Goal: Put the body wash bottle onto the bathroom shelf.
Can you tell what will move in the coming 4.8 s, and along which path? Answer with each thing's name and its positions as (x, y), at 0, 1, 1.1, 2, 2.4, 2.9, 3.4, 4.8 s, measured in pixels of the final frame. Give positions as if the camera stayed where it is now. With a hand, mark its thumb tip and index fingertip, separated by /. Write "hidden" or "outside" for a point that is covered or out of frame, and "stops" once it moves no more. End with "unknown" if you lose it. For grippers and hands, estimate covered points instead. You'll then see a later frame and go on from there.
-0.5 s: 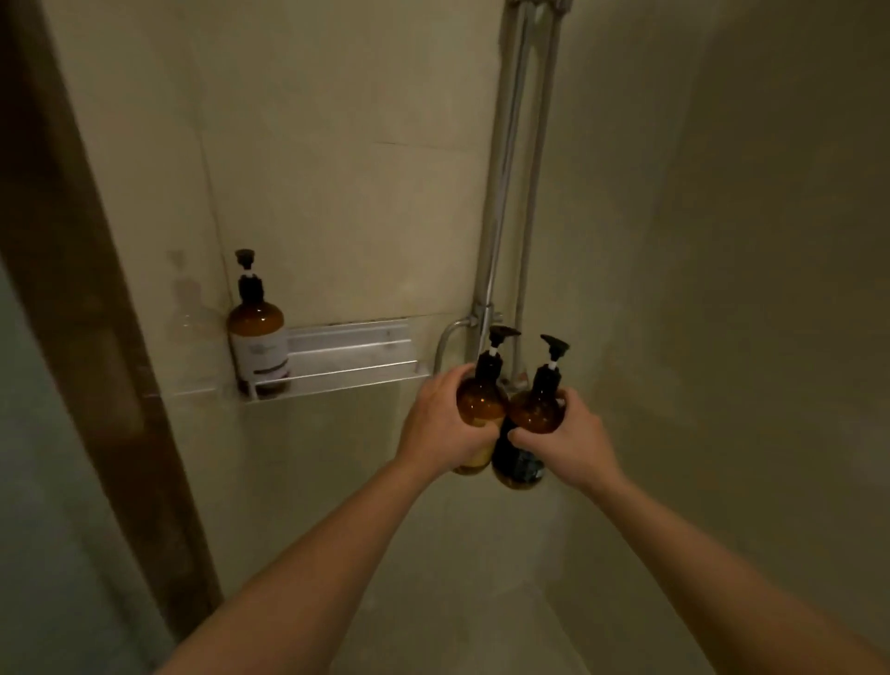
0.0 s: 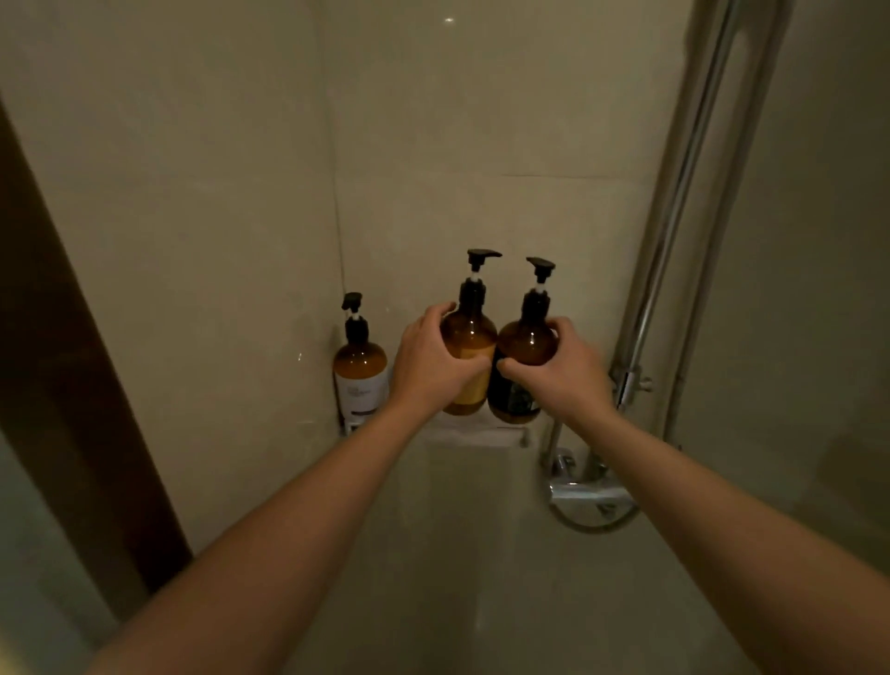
amber pump bottle with yellow label: (467, 348) (441, 375) (441, 375) (425, 374) stops
amber pump bottle with black label: (523, 356) (487, 371) stops
left hand: (490, 355)/(454, 303) (460, 361)/(417, 329) (460, 364)/(422, 338) (436, 364)/(423, 357) (432, 366)/(424, 354) (431, 369)/(418, 349) (434, 375)/(416, 348) (424, 361)/(397, 327)
right hand: (496, 362)/(533, 320) (472, 326)/(491, 295) (465, 304)/(477, 264) (423, 290)/(411, 281) (428, 302)/(400, 285) (428, 304)/(396, 287) (417, 295)/(398, 287) (420, 307)/(406, 268)

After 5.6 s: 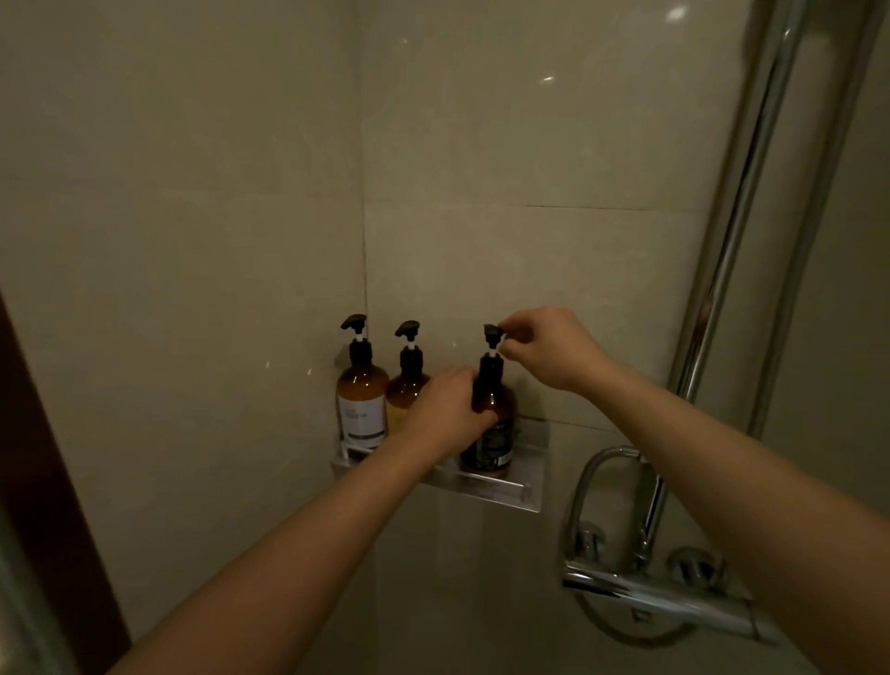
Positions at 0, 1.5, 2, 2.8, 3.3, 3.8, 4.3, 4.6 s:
amber pump bottle with black label: (489, 412) (474, 409) (475, 410) (472, 411) (468, 410) stops
left hand: (494, 409)/(485, 382) (489, 410)/(469, 393) (500, 412)/(475, 372) (494, 412)/(474, 377) (477, 412)/(466, 375) stops
right hand: (503, 342)/(498, 325) (463, 332)/(458, 328) (470, 334)/(453, 330) (466, 336)/(449, 330) (467, 335)/(449, 329) (469, 336)/(446, 332) (476, 333)/(455, 324) (474, 336)/(456, 315)

